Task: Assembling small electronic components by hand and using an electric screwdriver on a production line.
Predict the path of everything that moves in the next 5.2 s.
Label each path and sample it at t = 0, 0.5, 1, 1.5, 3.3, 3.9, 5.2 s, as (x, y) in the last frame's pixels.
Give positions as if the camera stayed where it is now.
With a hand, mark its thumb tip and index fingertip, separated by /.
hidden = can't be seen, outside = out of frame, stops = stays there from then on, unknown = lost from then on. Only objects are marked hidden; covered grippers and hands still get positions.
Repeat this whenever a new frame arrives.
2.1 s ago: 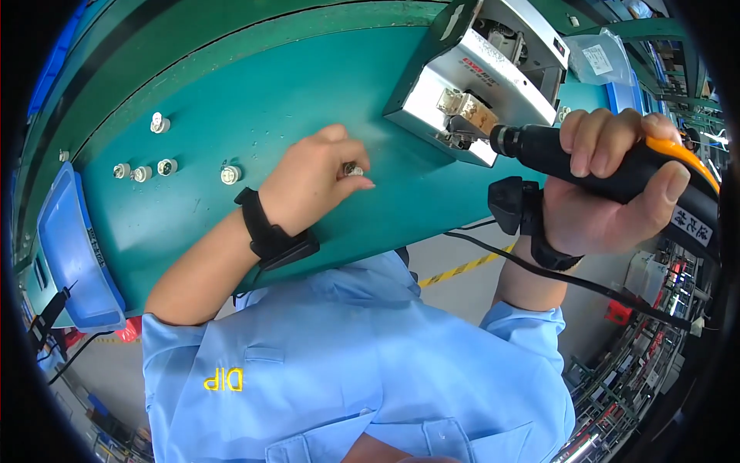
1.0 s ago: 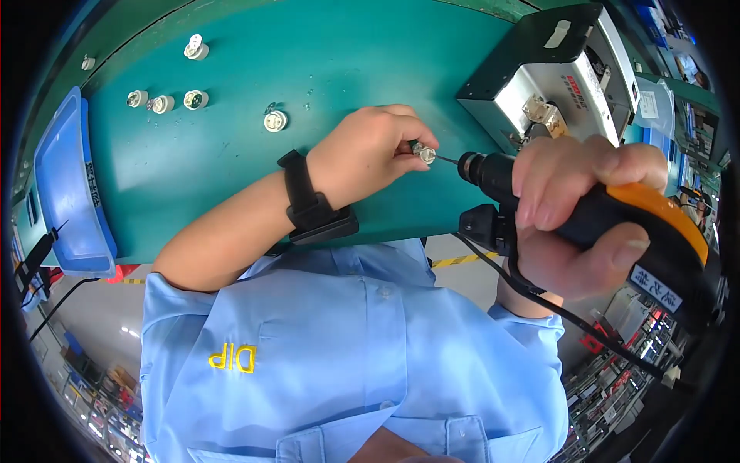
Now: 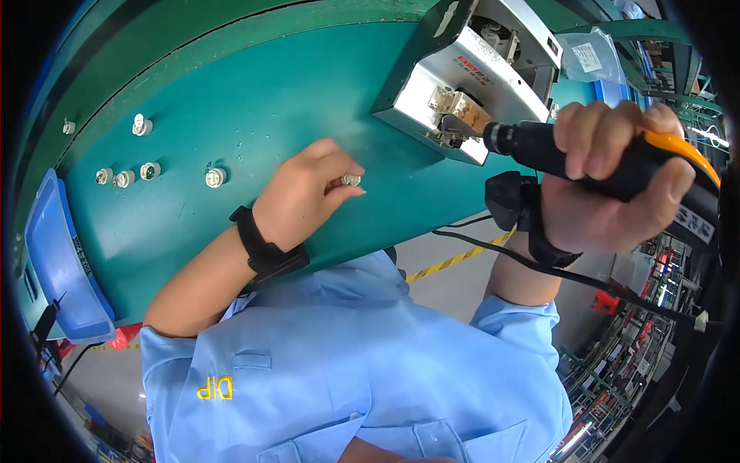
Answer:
black and orange electric screwdriver: (607, 162) (559, 146) (474, 209) (439, 223) (601, 104) (492, 186) (606, 165)
small white cylindrical component: (350, 181) (360, 176) (367, 175) (373, 175) hidden hidden hidden
small white cylindrical component: (141, 125) (141, 125) (141, 125) (141, 125) (345, 169) (345, 170) (351, 175)
right hand: (689, 212)/(662, 119) (663, 141)/(602, 75) (567, 283)/(495, 145) (441, 281)/(432, 141) (669, 98)/(618, 42) (596, 254)/(513, 113) (683, 176)/(648, 98)

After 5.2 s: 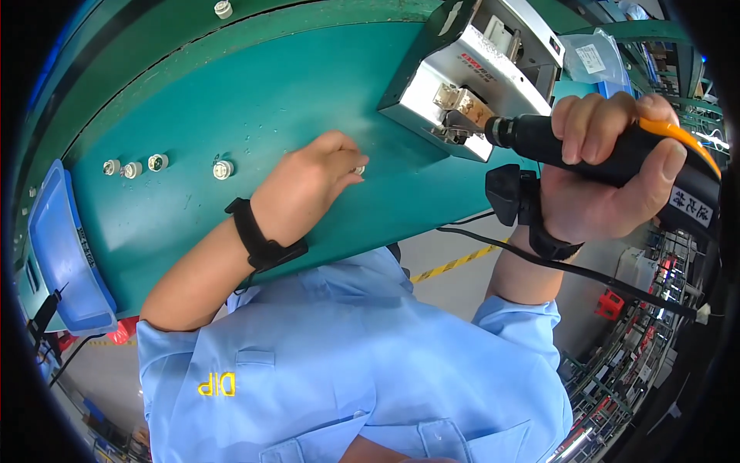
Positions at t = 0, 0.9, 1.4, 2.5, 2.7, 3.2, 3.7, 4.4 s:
black and orange electric screwdriver: (607, 156) (481, 198) (448, 207) (635, 232) (619, 180) (588, 99) (489, 159) (591, 215)
small white cylindrical component: (358, 169) (330, 175) (326, 170) hidden hidden hidden hidden hidden
small white cylindrical component: (223, 9) hidden hidden outside (349, 68) (355, 159) (350, 161) (359, 164)
left hand: (357, 178)/(360, 164) (363, 179)/(371, 166) (366, 180)/(372, 168) outside (338, 88)/(337, 74) (357, 176)/(360, 155) (365, 174)/(367, 158) (366, 177)/(369, 160)
right hand: (682, 166)/(646, 91) (573, 256)/(498, 125) (514, 293)/(469, 153) (690, 282)/(688, 209) (683, 223)/(667, 150) (646, 70)/(599, 29) (579, 162)/(492, 84) (685, 284)/(668, 147)

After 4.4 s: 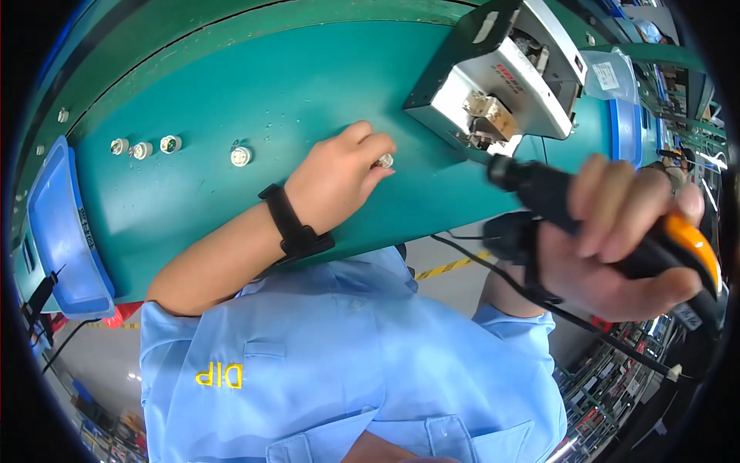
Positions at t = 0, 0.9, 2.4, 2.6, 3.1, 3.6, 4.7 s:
black and orange electric screwdriver: (607, 226) (572, 172) (597, 230) (592, 217) (640, 224) (628, 166) (502, 179)
small white cylindrical component: (384, 161) (389, 166) hidden outside outside outside hidden
small white cylindrical component: (62, 115) (62, 115) (62, 115) (62, 115) (145, 7) (360, 166) (386, 164)
left hand: (384, 173)/(388, 157) (393, 177)/(398, 161) (340, 34)/(347, 23) outside (151, 30)/(159, 24) (367, 180)/(371, 162) (386, 176)/(388, 157)
right hand: (683, 292)/(677, 173) (658, 168)/(617, 113) (665, 296)/(669, 225) (641, 242)/(640, 178) (688, 255)/(690, 189) (675, 160)/(651, 112) (567, 202)/(512, 115)

